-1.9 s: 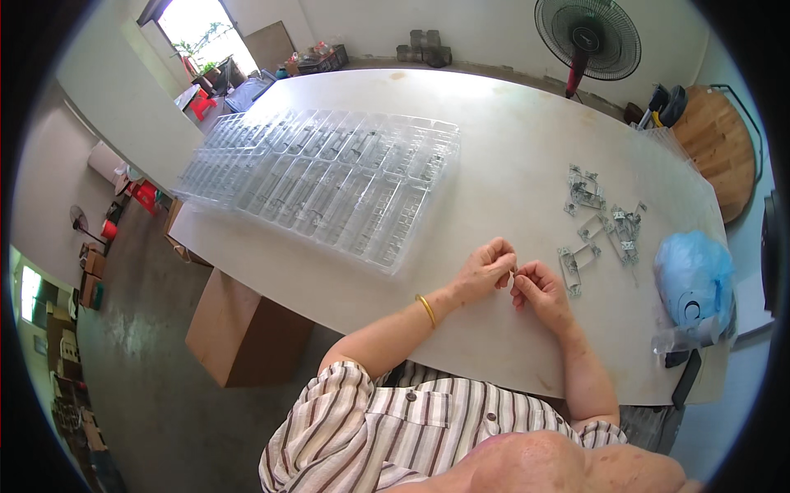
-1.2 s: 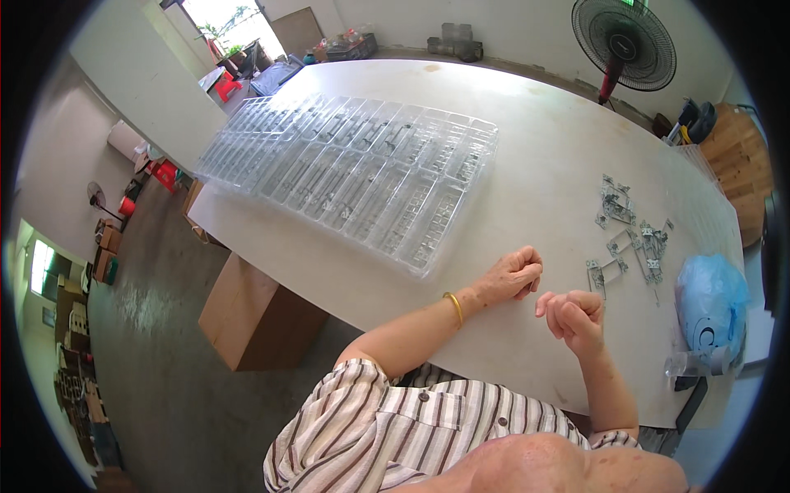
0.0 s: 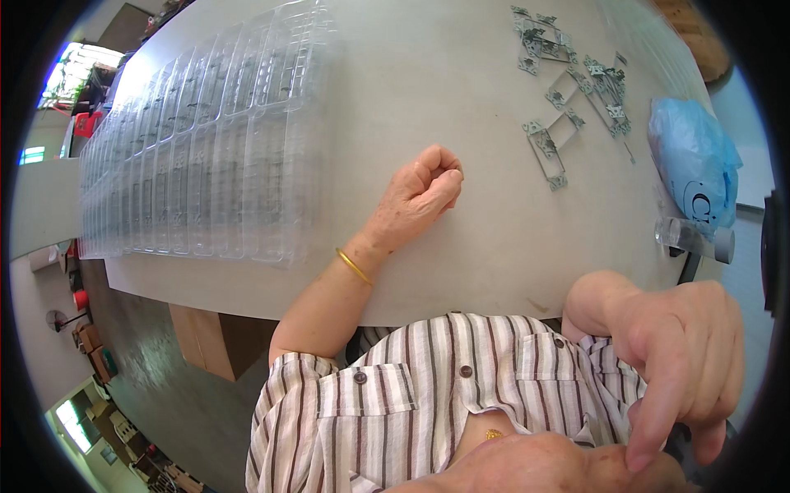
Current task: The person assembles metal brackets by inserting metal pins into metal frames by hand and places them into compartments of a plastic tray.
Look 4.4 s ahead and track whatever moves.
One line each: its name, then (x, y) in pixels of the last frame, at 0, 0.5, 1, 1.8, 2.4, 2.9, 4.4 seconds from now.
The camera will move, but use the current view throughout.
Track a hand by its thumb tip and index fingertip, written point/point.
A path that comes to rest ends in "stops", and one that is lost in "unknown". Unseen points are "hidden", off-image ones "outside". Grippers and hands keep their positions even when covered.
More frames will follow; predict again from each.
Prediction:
left hand: (457, 171)/(456, 180) (458, 171)/(457, 181) (460, 170)/(459, 180) (464, 172)/(462, 180) (469, 173)/(468, 179) (469, 170)/(468, 172) (485, 212)/(481, 196)
right hand: (692, 444)/(676, 410) (690, 444)/(678, 411) (690, 441)/(681, 408) (683, 439)/(676, 401) (698, 439)/(666, 399) (654, 438)/(652, 387) (546, 204)/(546, 194)

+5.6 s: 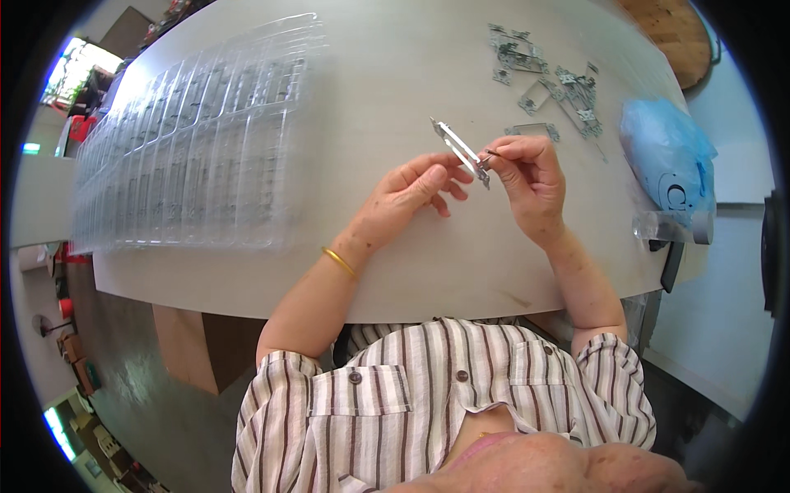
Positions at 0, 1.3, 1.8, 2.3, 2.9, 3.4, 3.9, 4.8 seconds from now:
thin metal pin: (494, 154) (447, 133) (453, 138) (459, 143) (453, 149) (469, 137) (454, 148) (480, 164)
rectangular metal bracket frame: (460, 152) (419, 160) (423, 163) (427, 166) (444, 172) (425, 173) (421, 170) (459, 195)
left hand: (443, 169)/(465, 165) (405, 144)/(427, 139) (412, 149)/(426, 143) (421, 155)/(428, 148) (441, 178)/(442, 163) (419, 163)/(432, 157) (413, 156)/(421, 150) (446, 195)/(449, 188)
right hand: (496, 162)/(506, 151) (457, 137)/(460, 134) (466, 143)/(469, 141) (471, 148)/(475, 145) (466, 156)/(461, 159) (476, 140)/(473, 149) (463, 154)/(465, 158) (473, 142)/(473, 157)

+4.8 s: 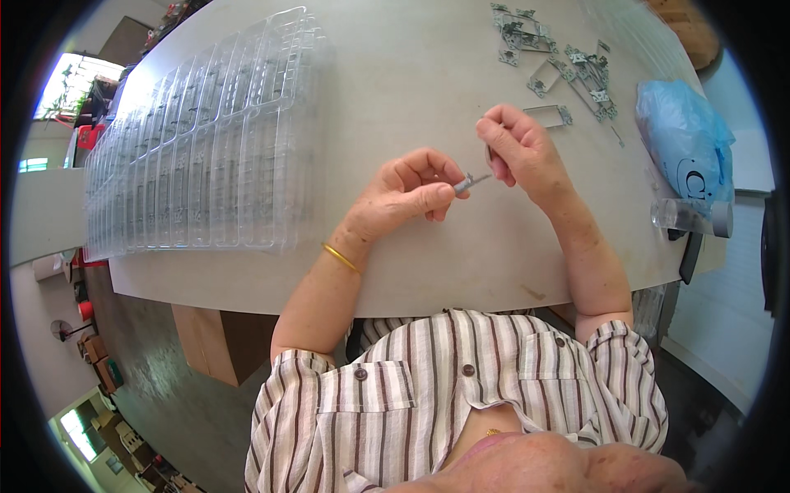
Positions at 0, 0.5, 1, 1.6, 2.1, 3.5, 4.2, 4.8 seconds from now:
thin metal pin: (486, 150) (470, 144) (471, 149) (472, 143) (473, 138) (459, 130) (460, 137) (454, 130)
rectangular metal bracket frame: (464, 185) (429, 165) (440, 172) (423, 136) (434, 162) (439, 151) (439, 168) (419, 154)
left hand: (451, 186)/(454, 177) (416, 149)/(433, 146) (440, 173)/(448, 142) (415, 150)/(406, 108) (405, 140)/(425, 149) (428, 154)/(436, 164) (449, 177)/(440, 179) (411, 143)/(419, 156)
right hand: (477, 128)/(479, 144) (467, 149)/(478, 141) (469, 155)/(477, 148) (463, 136)/(470, 142) (472, 143)/(485, 136) (468, 137)/(494, 155) (467, 139)/(470, 141) (466, 137)/(465, 134)

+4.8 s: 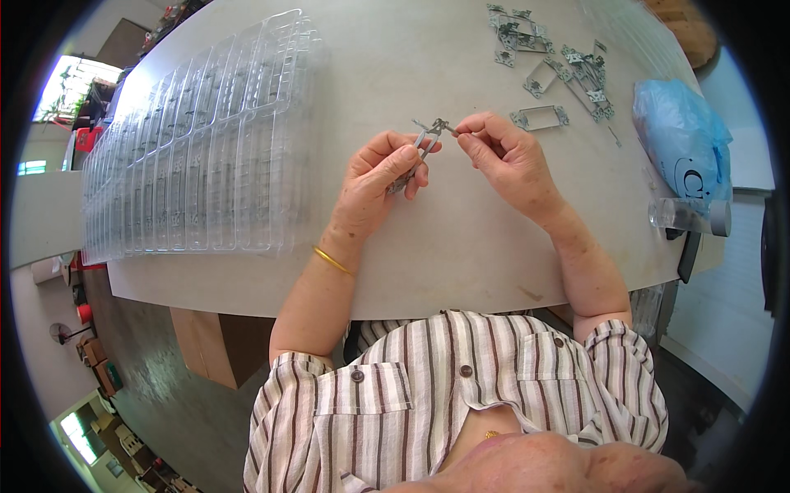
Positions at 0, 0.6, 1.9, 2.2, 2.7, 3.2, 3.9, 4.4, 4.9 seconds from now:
thin metal pin: (452, 131) (456, 133) (460, 140) (452, 141) (483, 114) (459, 144) (454, 134) (454, 129) (478, 113)
rectangular metal bracket frame: (417, 155) (441, 152) (427, 166) (440, 154) (432, 161) (426, 154) (406, 139) (406, 137) (403, 160)
left hand: (409, 144)/(417, 157) (429, 159)/(431, 169) (417, 153)/(424, 169) (425, 160)/(431, 169) (439, 168)/(440, 168) (445, 161)/(439, 147) (411, 153)/(414, 146) (410, 154)/(410, 146) (429, 173)/(428, 174)
right hand: (464, 138)/(463, 135) (468, 131)/(460, 131) (463, 149)/(474, 146) (465, 148)/(474, 159) (496, 120)/(486, 130) (467, 146)/(469, 146) (463, 139)/(462, 143) (462, 135)/(460, 143) (487, 113)/(482, 124)

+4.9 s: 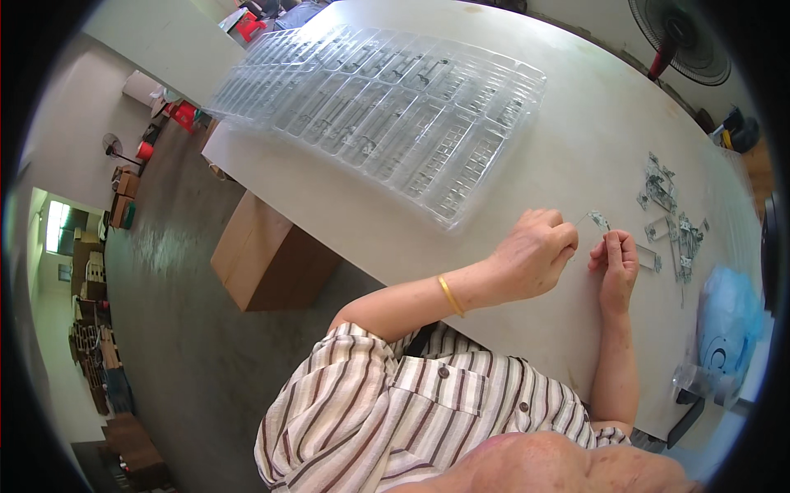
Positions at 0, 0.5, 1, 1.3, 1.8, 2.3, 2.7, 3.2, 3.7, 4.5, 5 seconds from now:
thin metal pin: (609, 228) (606, 227) (606, 229) (605, 228) (604, 229) (605, 224) (593, 230) (577, 234) hidden hidden hidden
rectangular metal bracket frame: (584, 227) (403, 135) (410, 140) (411, 143) (412, 149) (414, 144) (414, 144) (414, 144) (414, 144) hidden hidden
left hand: (567, 248)/(566, 249) (390, 149)/(391, 144) (393, 149)/(395, 147) (397, 157)/(399, 154) (397, 154)/(399, 148) (561, 302)/(553, 296) (590, 278)/(578, 282) (585, 241)/(570, 266) (579, 230)/(570, 258) (579, 250)/(573, 277) (574, 259)/(560, 283)
right hand: (615, 232)/(606, 238) (612, 231)/(604, 238) (611, 233)/(604, 240) (610, 234)/(603, 240) (609, 233)/(602, 238) (610, 232)/(604, 232) (597, 236)/(595, 234) (583, 241)/(583, 239) (580, 241)/(578, 240) (586, 247)/(585, 247) (623, 233)/(625, 240)

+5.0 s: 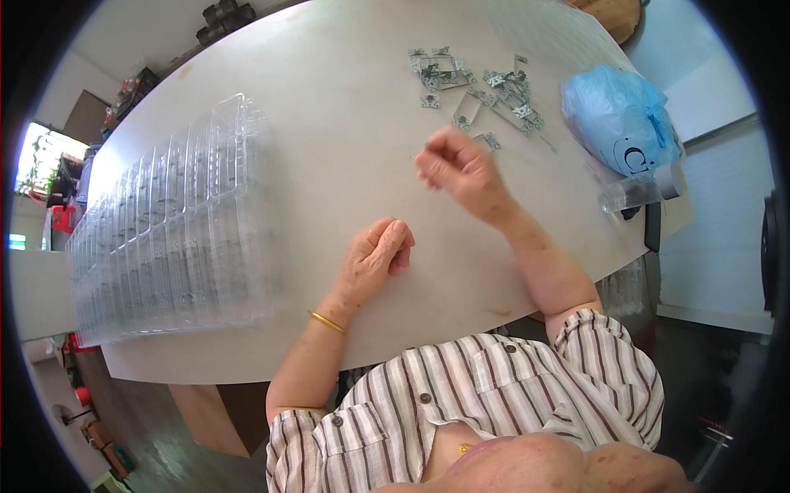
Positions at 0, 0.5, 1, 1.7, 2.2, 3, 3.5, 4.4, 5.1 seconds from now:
thin metal pin: hidden hidden hidden hidden (412, 166) (412, 179) (411, 181) (408, 179) (419, 192)
rectangular metal bracket frame: (483, 144) (466, 152) (417, 196) (404, 219) (379, 206) (387, 202) (400, 215) (378, 209) (401, 214)
left hand: (399, 221)/(408, 248) (409, 221)/(414, 247) (371, 204)/(376, 194) (378, 218)/(382, 234) (367, 211)/(373, 203) (379, 218)/(381, 198) (392, 231)/(395, 203) (367, 217)/(383, 194) (387, 233)/(396, 207)
right hand: (424, 157)/(433, 159) (461, 152)/(473, 150) (434, 168)/(443, 170) (423, 177)/(422, 180) (423, 173)/(417, 169) (423, 185)/(420, 180) (417, 186)/(409, 191) (418, 184)/(415, 187) (424, 176)/(411, 192)

